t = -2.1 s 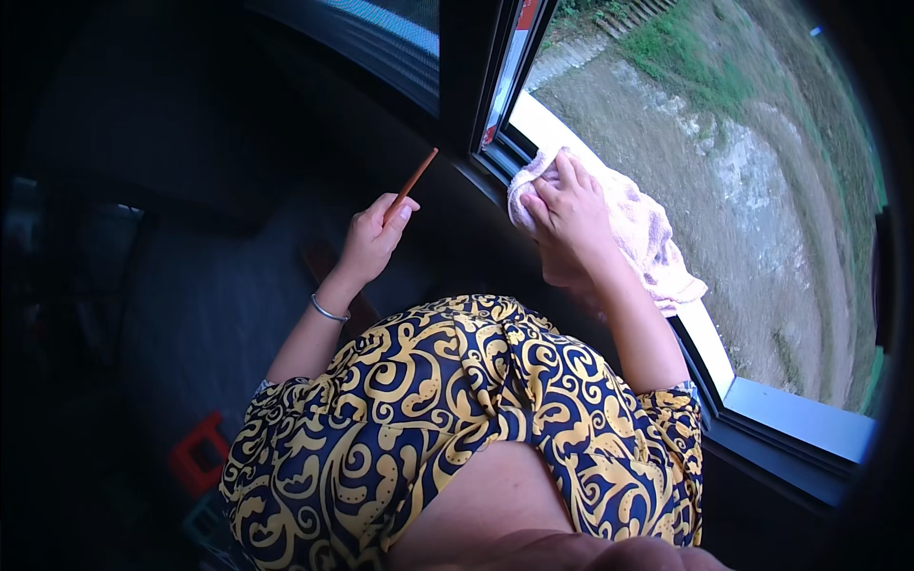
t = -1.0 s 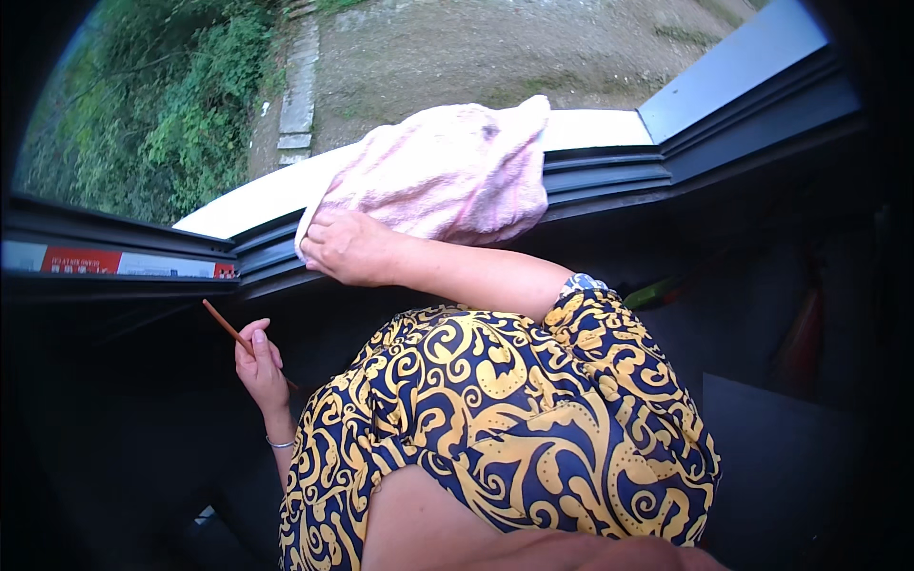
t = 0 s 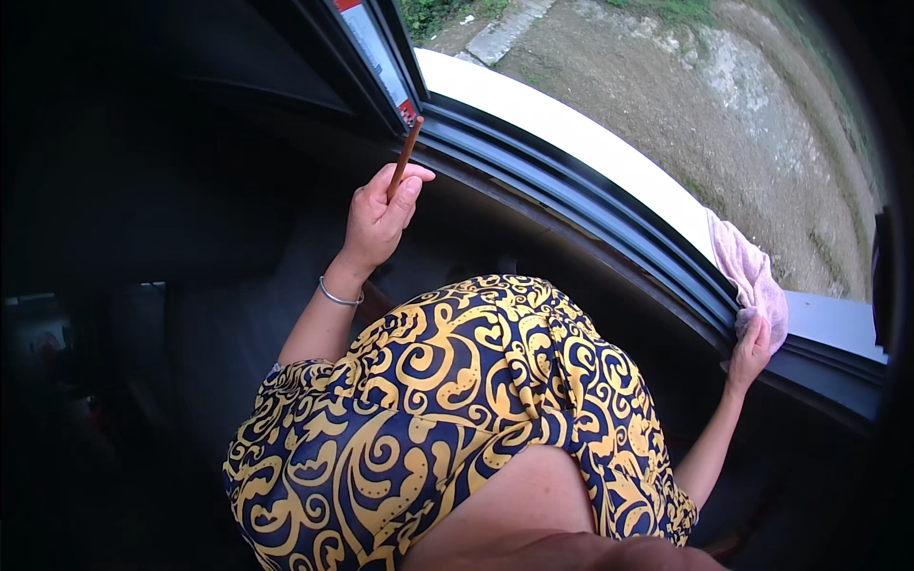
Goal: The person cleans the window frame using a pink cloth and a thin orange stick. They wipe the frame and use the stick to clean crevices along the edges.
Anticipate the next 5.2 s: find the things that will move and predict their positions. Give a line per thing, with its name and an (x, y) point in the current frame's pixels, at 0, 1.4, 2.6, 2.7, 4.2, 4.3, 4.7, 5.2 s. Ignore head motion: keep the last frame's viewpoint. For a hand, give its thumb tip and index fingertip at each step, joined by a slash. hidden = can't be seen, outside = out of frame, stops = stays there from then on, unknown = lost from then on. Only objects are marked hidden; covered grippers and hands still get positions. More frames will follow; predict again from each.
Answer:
pink cloth: (750, 278) (511, 178) (518, 154) (534, 156) (528, 160) (527, 161) (530, 165) (576, 168)
thin orange stick: (401, 167) (447, 124) (503, 156) (535, 165) (501, 154) (507, 156) (508, 154) (493, 128)
left hand: (414, 177)/(428, 179) (472, 143)/(513, 126) (483, 166)/(474, 161) (504, 196)/(502, 189) (477, 185)/(486, 167) (483, 183)/(493, 164) (492, 170)/(498, 149) (450, 136)/(445, 125)
right hand: (756, 319)/(748, 316) (561, 190)/(602, 118) (538, 170)/(506, 149) (572, 180)/(541, 164) (546, 178)/(521, 154) (550, 179)/(529, 156) (541, 176)/(501, 145) (471, 157)/(450, 141)

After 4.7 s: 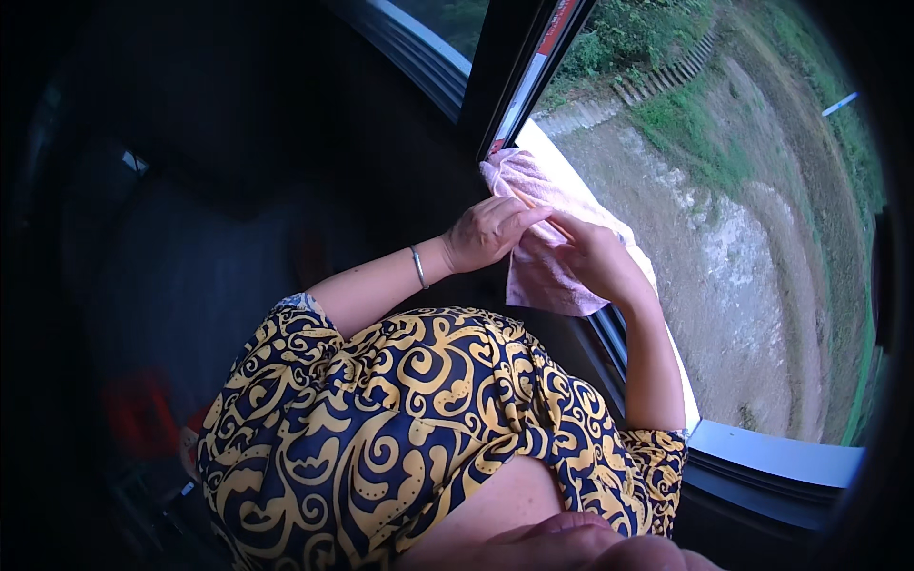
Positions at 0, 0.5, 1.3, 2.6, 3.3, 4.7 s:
pink cloth: (560, 236) (596, 254) (604, 258) (657, 374) (660, 379) (571, 240)
thin orange stick: (546, 218) (558, 190) (644, 311) (668, 509) (691, 466) (605, 218)
left hand: (526, 225)/(544, 210) (507, 180)/(509, 169) (543, 268)/(546, 244) (644, 468)/(651, 464) (640, 307)/(624, 286) (529, 202)/(536, 193)
right hand: (562, 249)/(544, 209) (533, 201)/(519, 181) (639, 270)/(616, 277) (682, 469)/(671, 470) (722, 481)/(709, 450) (569, 184)/(554, 190)

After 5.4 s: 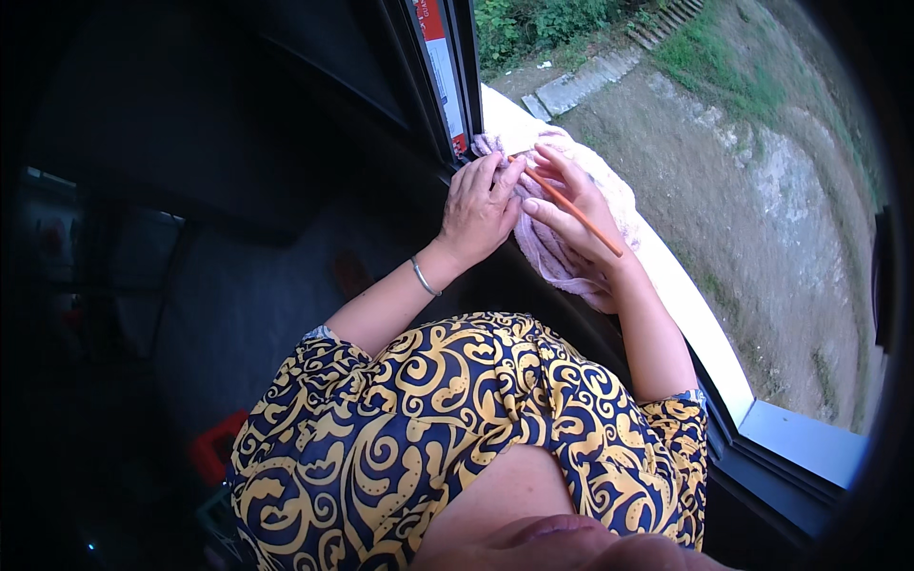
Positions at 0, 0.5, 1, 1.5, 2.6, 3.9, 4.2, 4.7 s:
pink cloth: (564, 221) (557, 216) (564, 212) (570, 220) (614, 253) (702, 369) (693, 346) (680, 339)
thin orange stick: (568, 206) (576, 183) (568, 198) (572, 213) (587, 237) (722, 441) (692, 366) (733, 388)
left hand: (515, 196)/(521, 162) (522, 166)/(528, 153) (524, 178)/(530, 163) (532, 184)/(535, 175) (530, 185)/(533, 176) (668, 376)/(679, 367) (614, 300)/(619, 297) (641, 327)/(648, 322)
right hand: (538, 200)/(538, 161) (598, 168)/(576, 152) (596, 198)/(576, 186) (595, 219)/(575, 205) (581, 239)/(569, 221) (721, 406)/(711, 391) (668, 324)/(652, 313) (723, 366)/(708, 364)

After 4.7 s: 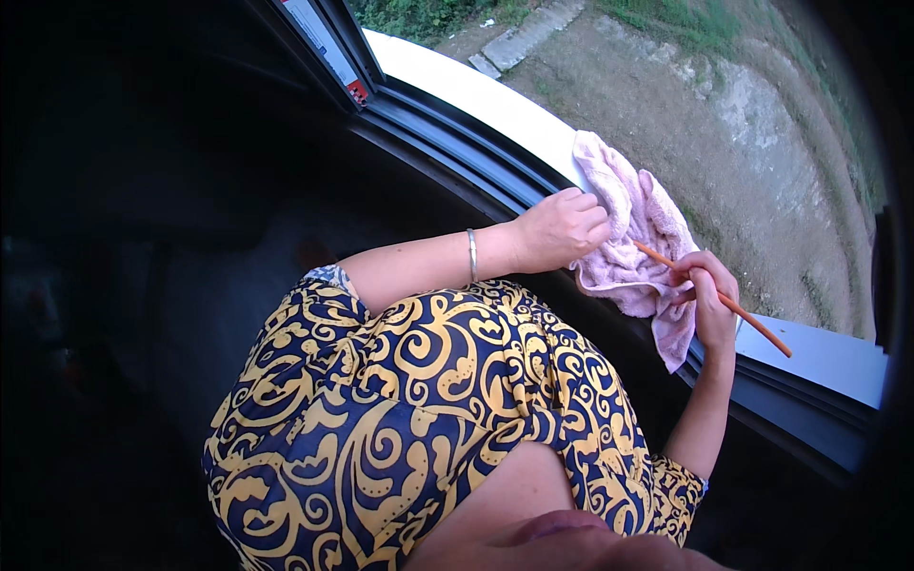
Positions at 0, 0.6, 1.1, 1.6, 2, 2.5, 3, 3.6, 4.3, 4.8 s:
pink cloth: (638, 246) (666, 271) (513, 180) (479, 162) (489, 158) (486, 165) (500, 164) (509, 167) (505, 160) (528, 168)
thin orange stick: (714, 293) (729, 353) (539, 184) (473, 111) (469, 148) (473, 130) (486, 139) (492, 143) (478, 135) (579, 205)
left hand: (591, 239)/(597, 232) (588, 176)/(596, 182) (376, 119)/(387, 119) (415, 151)/(401, 117) (425, 132)/(423, 111) (401, 131)/(368, 109) (442, 130)/(441, 127) (453, 145)/(463, 126) (450, 125)/(452, 94) (372, 25)/outside
right hand: (696, 269)/(679, 270) (738, 349)/(725, 334) (517, 177)/(493, 168) (429, 110)/(414, 102) (505, 138)/(485, 129) (513, 150)/(488, 127) (526, 165)/(499, 137) (537, 171)/(517, 146) (528, 162)/(501, 135) (608, 233)/(584, 200)

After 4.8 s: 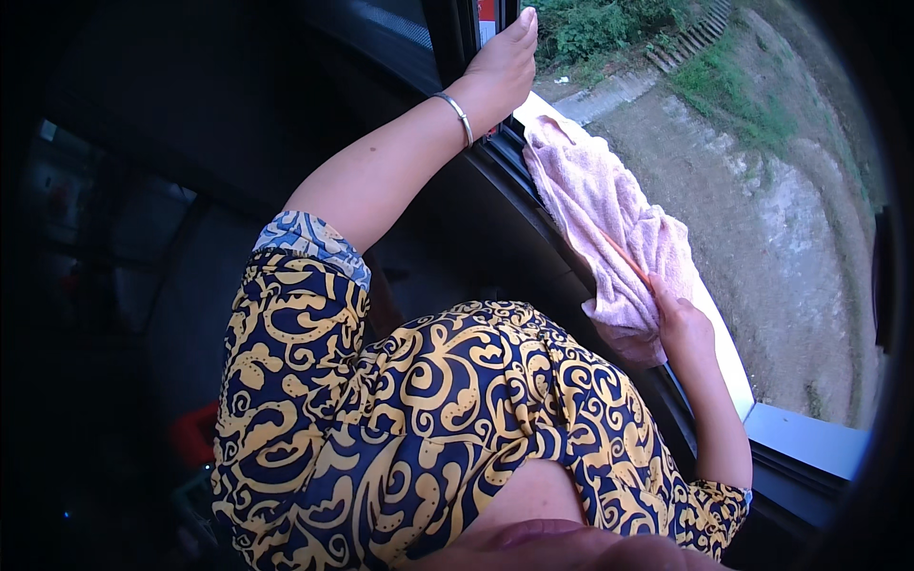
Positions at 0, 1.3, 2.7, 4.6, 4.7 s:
pink cloth: (611, 236) (589, 233) (606, 241) (568, 222) (567, 223)
thin orange stick: (646, 277) (583, 183) (652, 276) (538, 174) (536, 172)
left hand: (521, 67)/(522, 42) (536, 75)/(535, 70) (549, 95)/(548, 83) (523, 219)/(532, 206) (522, 216)/(532, 202)
right hand: (664, 306)/(651, 274) (612, 203)/(585, 177) (682, 322)/(667, 288) (578, 198)/(551, 176) (578, 197)/(550, 176)

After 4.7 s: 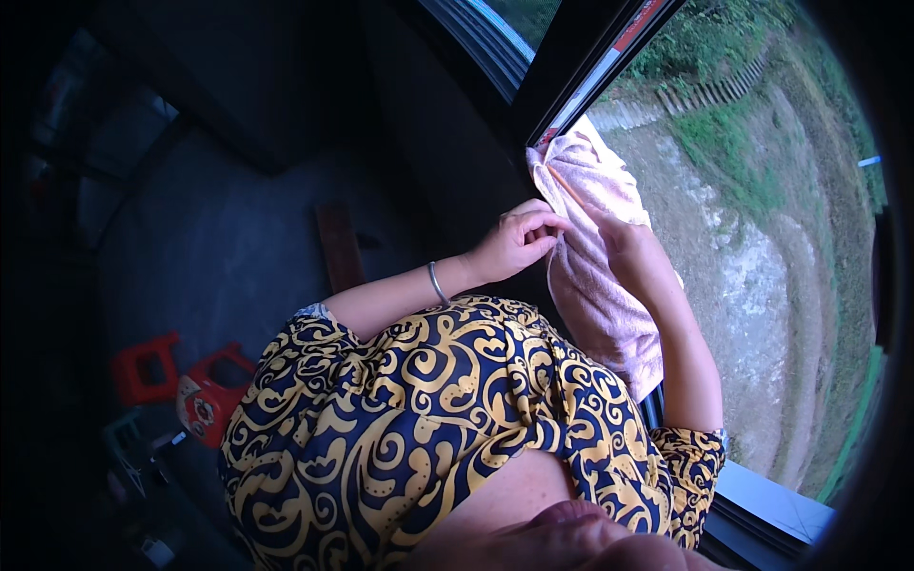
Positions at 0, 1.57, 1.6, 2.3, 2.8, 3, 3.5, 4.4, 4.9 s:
pink cloth: (594, 260) (609, 256) (607, 255) (607, 246) (624, 245) (622, 256) (626, 248) (622, 263) (632, 268)
thin orange stick: (580, 203) (589, 217) (586, 210) (583, 206) (582, 194) (605, 258) (594, 227) (638, 231) (618, 236)
left hand: (554, 240)/(567, 230) (564, 230)/(569, 235) (559, 227)/(565, 231) (556, 243)/(562, 245) (565, 191)/(576, 192) (585, 242)/(604, 239) (584, 224)/(609, 217) (569, 201)/(580, 180) (560, 133)/(586, 132)
right hand: (611, 239)/(592, 211) (611, 259)/(600, 228) (611, 254)/(599, 224) (615, 260)/(602, 226) (592, 246)/(591, 208) (598, 310)/(613, 269) (598, 259)/(596, 230) (639, 286)/(645, 270) (633, 302)/(638, 293)

